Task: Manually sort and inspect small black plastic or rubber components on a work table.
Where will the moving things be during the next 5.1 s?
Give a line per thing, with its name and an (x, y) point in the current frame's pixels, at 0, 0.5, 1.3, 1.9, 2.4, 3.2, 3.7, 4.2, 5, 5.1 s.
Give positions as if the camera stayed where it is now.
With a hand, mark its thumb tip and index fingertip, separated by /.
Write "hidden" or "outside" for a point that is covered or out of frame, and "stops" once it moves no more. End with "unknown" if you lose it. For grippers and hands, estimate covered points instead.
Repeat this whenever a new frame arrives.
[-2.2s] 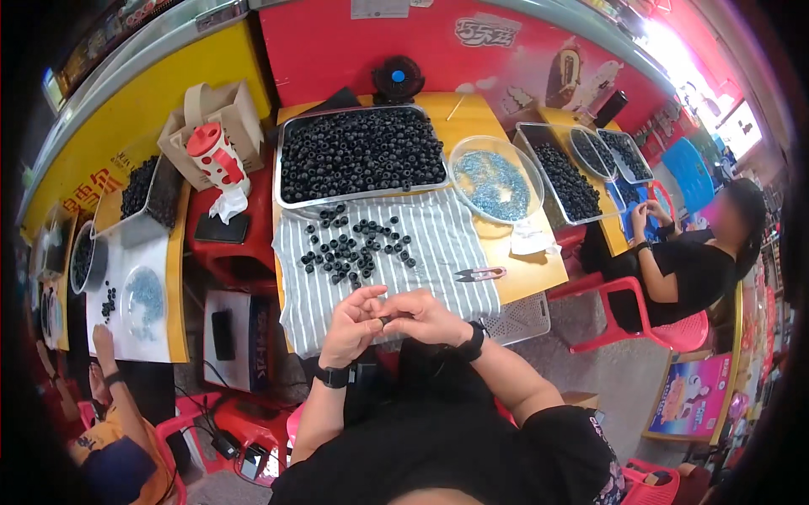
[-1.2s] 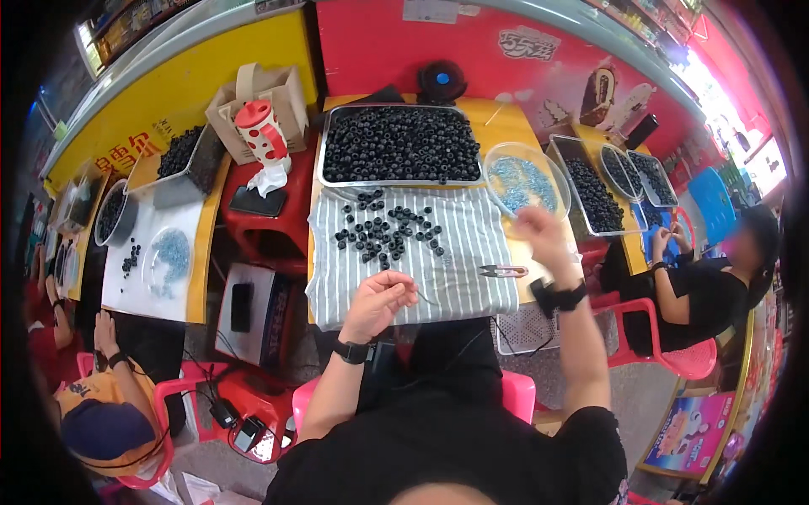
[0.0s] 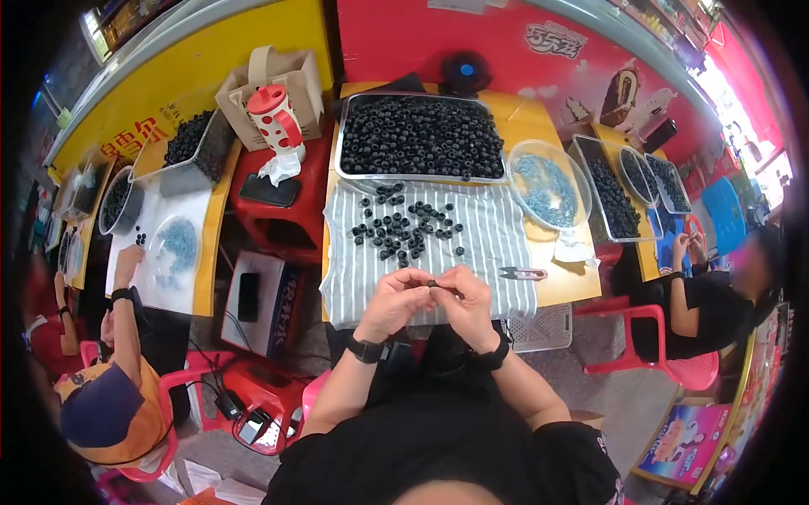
right hand: (436, 290)/(439, 286) (443, 288)/(442, 286) (463, 283)/(464, 284) (434, 293)/(437, 292) (483, 271)/(484, 269) (447, 293)/(446, 286) (439, 297)/(440, 292) (439, 301)/(435, 284) (434, 301)/(426, 289) (432, 302)/(427, 290)

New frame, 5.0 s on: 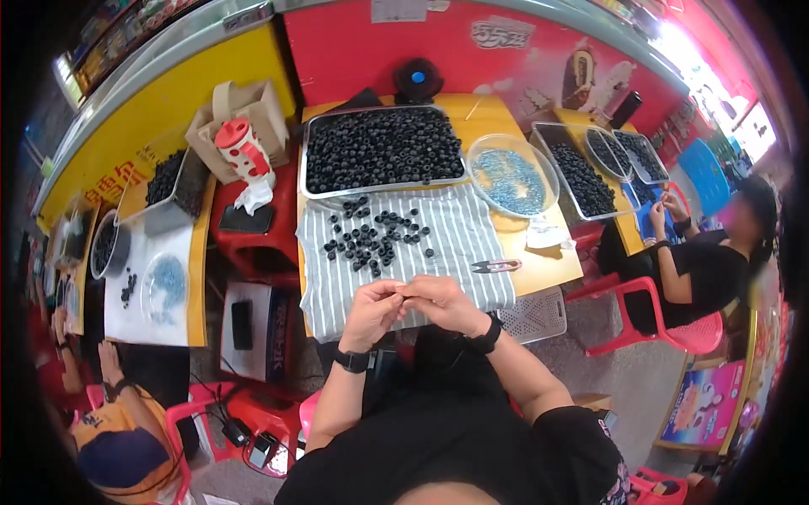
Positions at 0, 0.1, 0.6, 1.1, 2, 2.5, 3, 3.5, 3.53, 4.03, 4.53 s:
small black ring component: (429, 252) (429, 252) (429, 252) (429, 252) (433, 257) (407, 290) stops
right hand: (411, 304)/(400, 293) (409, 305)/(402, 294) (402, 311)/(397, 302) (549, 212)/(553, 202) (426, 261)/(429, 255) (431, 284)/(429, 277) (436, 269)/(445, 266) (440, 269)/(445, 265) (441, 270)/(446, 266) (431, 280)/(433, 277) (415, 296)/(415, 291)

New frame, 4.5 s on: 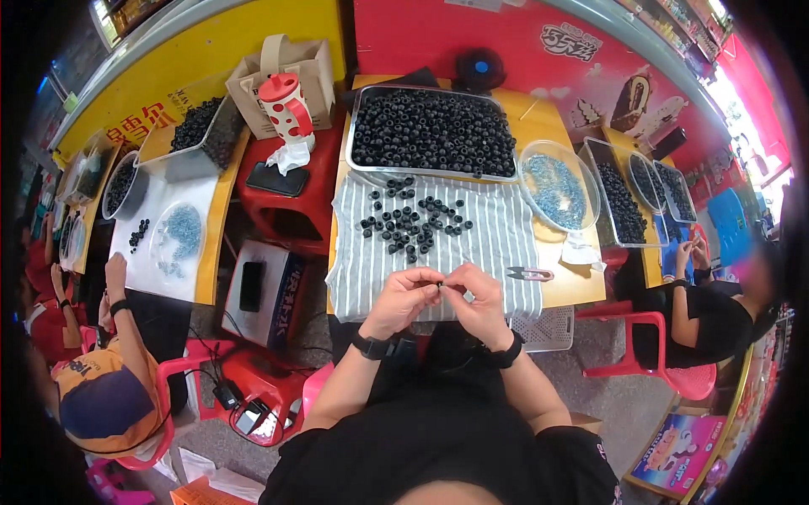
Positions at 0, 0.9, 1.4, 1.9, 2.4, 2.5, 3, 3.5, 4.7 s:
right hand: (447, 289)/(448, 284) (472, 232)/(470, 226) (449, 223)/(441, 214) (481, 187)/(480, 171) (442, 153)/(438, 137) (436, 149)/(432, 133) (433, 148)/(434, 137) (431, 146)/(435, 138) (449, 234)/(462, 231)

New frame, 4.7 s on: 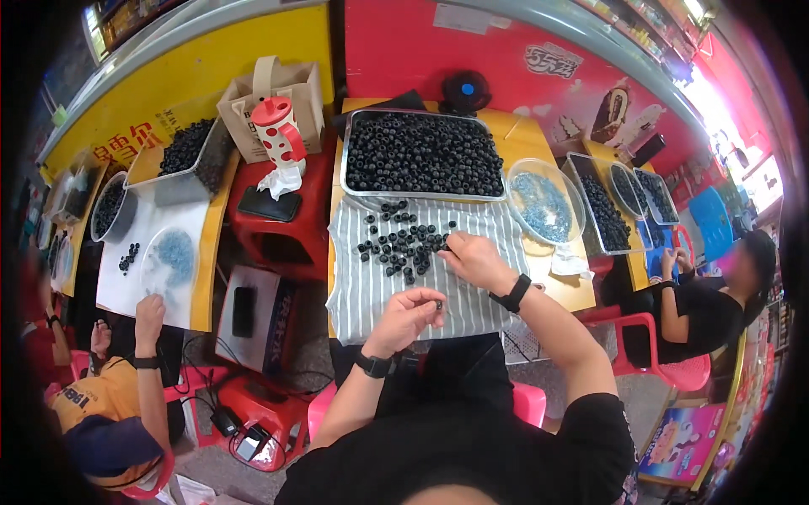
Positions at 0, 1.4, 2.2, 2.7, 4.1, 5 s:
left hand: (431, 305)/(441, 297) (434, 288)/(444, 283) (440, 309)/(448, 299) (440, 313)/(446, 302) (436, 306)/(443, 293) (431, 306)/(438, 299)
right hand: (443, 255)/(455, 251) (481, 285)/(485, 281) (465, 316)/(466, 309) (453, 317)/(456, 313) (617, 219)/(629, 202) (470, 273)/(471, 265)

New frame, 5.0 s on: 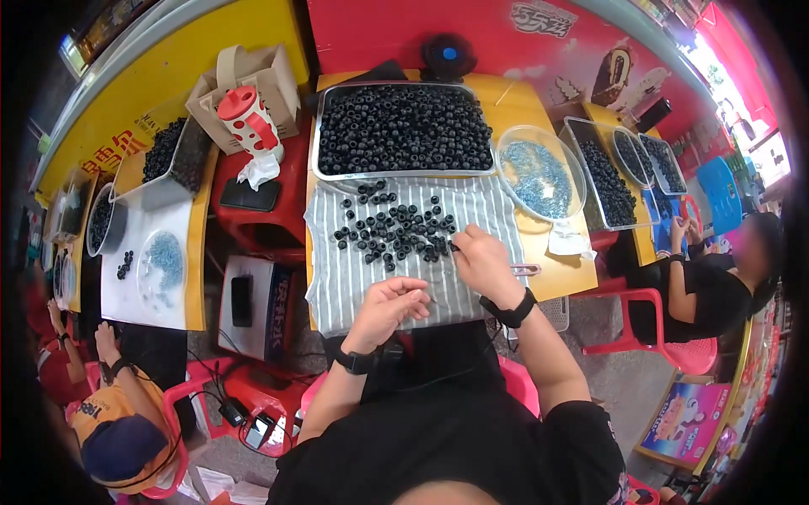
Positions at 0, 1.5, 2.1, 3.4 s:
red-handled thread snips: (523, 269) hidden (443, 293) (504, 250)
small black ring component: (454, 246) (427, 284) (426, 286) (423, 281)
right hand: (458, 254)/(459, 246) (485, 281)/(478, 275) (444, 298)/(441, 288) (506, 258)/(509, 249)

